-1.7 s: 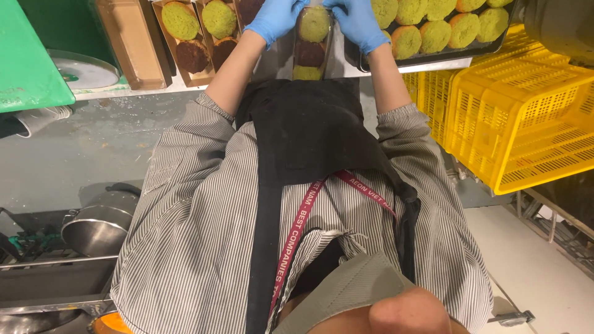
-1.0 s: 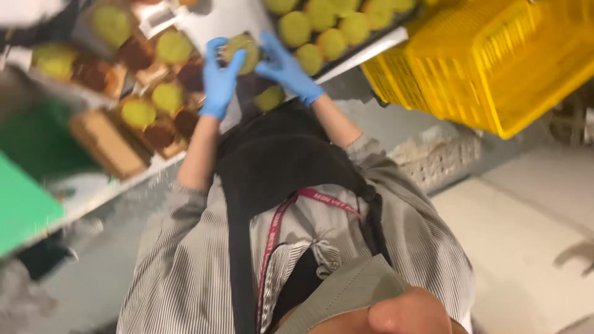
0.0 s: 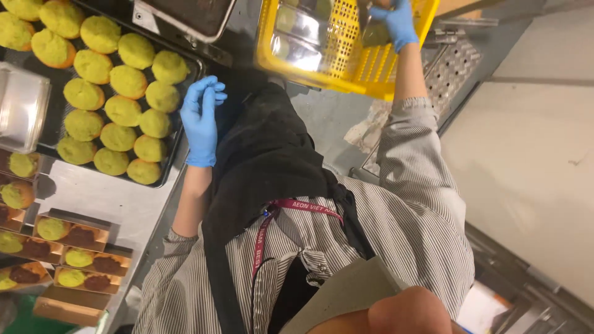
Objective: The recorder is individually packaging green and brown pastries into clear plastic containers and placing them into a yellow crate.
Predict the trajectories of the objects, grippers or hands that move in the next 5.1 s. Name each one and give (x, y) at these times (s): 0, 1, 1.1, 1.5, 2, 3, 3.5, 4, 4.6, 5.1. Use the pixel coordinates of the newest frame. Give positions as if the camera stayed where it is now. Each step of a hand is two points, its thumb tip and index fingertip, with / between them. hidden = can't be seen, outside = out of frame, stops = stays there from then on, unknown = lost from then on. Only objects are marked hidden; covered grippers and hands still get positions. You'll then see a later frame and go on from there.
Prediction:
clear-lidded box of three pastries: (376, 19) outside outside outside outside hidden hidden hidden hidden hidden
cardboard tray of green and brown pastries: (11, 163) hidden hidden hidden hidden (166, 44) (189, 53) (216, 90) (227, 143) (227, 143)
clear plastic lid: hidden hidden hidden hidden hidden outside outside outside (147, 110) (175, 110)
left hand: (210, 91)/(213, 80) (237, 78)/(236, 72) (238, 81)/(237, 75) (225, 101)/(228, 101) (156, 130)/(154, 129) (172, 40)/(171, 37) (215, 79)/(215, 78) (237, 118)/(237, 119) (161, 108)/(117, 105) (175, 107)/(129, 98)

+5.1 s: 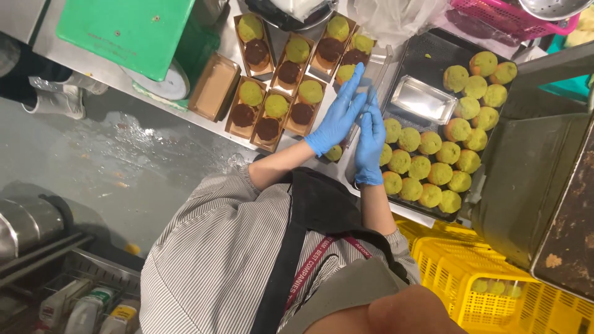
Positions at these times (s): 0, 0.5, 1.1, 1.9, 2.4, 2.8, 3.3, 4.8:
cardboard tray of green and brown pastries: (338, 142) (338, 142) (338, 142) (338, 142) (338, 142) (343, 121) (332, 124) (329, 130)
clear plastic lid: (366, 97) (367, 101) (364, 104) (305, 78) (321, 114) (336, 122) (327, 125) (326, 132)
left hand: (362, 97)/(359, 67) (365, 105)/(365, 74) (362, 108)/(362, 77) (320, 91)/(304, 59) (324, 113)/(309, 88) (340, 123)/(322, 103) (315, 128)/(311, 114) (315, 111)/(320, 104)
right hand: (366, 113)/(359, 107) (365, 123)/(358, 118) (364, 125)/(357, 119) (416, 113)/(409, 114) (383, 118)/(389, 108) (339, 139)/(348, 117) (336, 142)/(342, 124) (351, 122)/(352, 113)

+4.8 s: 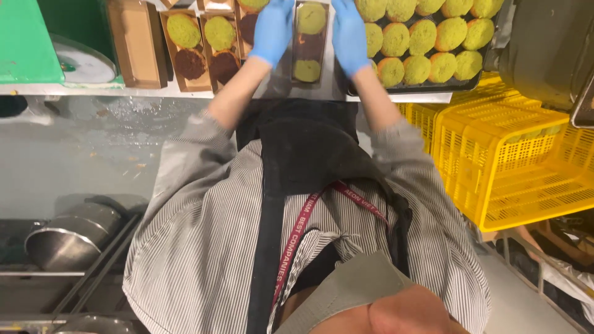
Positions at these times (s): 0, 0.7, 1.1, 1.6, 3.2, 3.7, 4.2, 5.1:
cardboard tray of green and brown pastries: (309, 44) (303, 65) (305, 66) (465, 144) (575, 155) hidden hidden hidden
cardboard tray of green and brown pastries: outside outside outside outside hidden hidden (326, 46) (339, 78)
clear plastic lid: (309, 44) (303, 66) (303, 67) (462, 143) (575, 155) hidden hidden hidden
left hand: (289, 17)/(292, 4) (299, 26)/(298, 28) (318, 43)/(302, 28) (405, 77)/(416, 61) unknown
right hand: (338, 18)/(336, 2) (326, 33)/(317, 30) (324, 43)/(321, 37) (470, 143)/(463, 136) (530, 172)/(529, 166) (452, 128)/(450, 121) (390, 85)/(392, 79) (340, 91)/(342, 76)

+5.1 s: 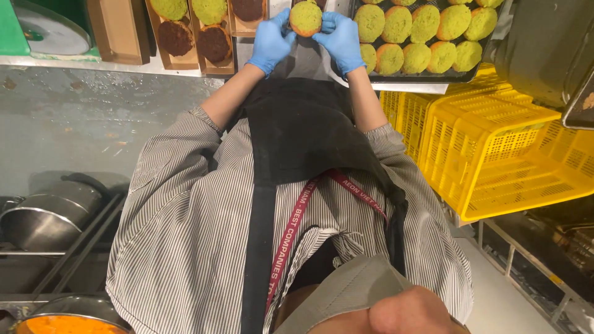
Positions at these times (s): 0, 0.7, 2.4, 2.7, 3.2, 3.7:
cardboard tray of green and brown pastries: (306, 9) (303, 22) (327, 26) (327, 26) (305, 37) (309, 25)
clear plastic lid: hidden hidden (363, 15) (323, 31) (299, 41) (303, 28)
left hand: (294, 32)/(288, 6) (287, 31)/(286, 31) (372, 9)/outside (315, 14)/(309, 11) (291, 38)/(282, 30) (283, 44)/(283, 28)
right hand: (313, 34)/(317, 16) (311, 33)/(320, 31) unknown

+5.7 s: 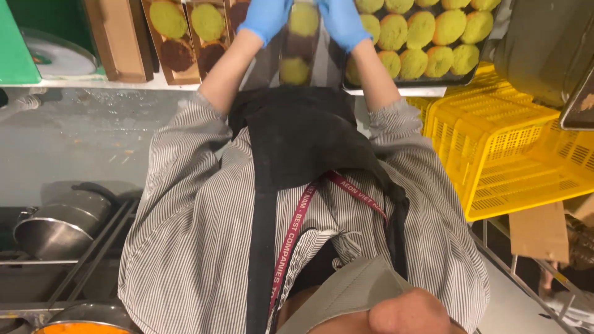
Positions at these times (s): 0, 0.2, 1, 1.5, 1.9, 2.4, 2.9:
cardboard tray of green and brown pastries: (299, 45) (298, 50) (301, 33) (528, 137) (544, 125) (522, 113) (578, 119)
clear plastic lid: (299, 45) (298, 51) (299, 33) (523, 136) (541, 124) (520, 113) (578, 119)
left hand: (286, 3)/(284, 6) (290, 3)/(287, 2) (314, 11)/outside (405, 19)/(417, 6) outside outside (376, 3)/(371, 13)
right hand: (324, 5)/(325, 6) (318, 7)/(314, 0) (318, 25)/(326, 3) (553, 142)/(556, 131) (535, 165)/(539, 165) (524, 113)/(522, 113) outside

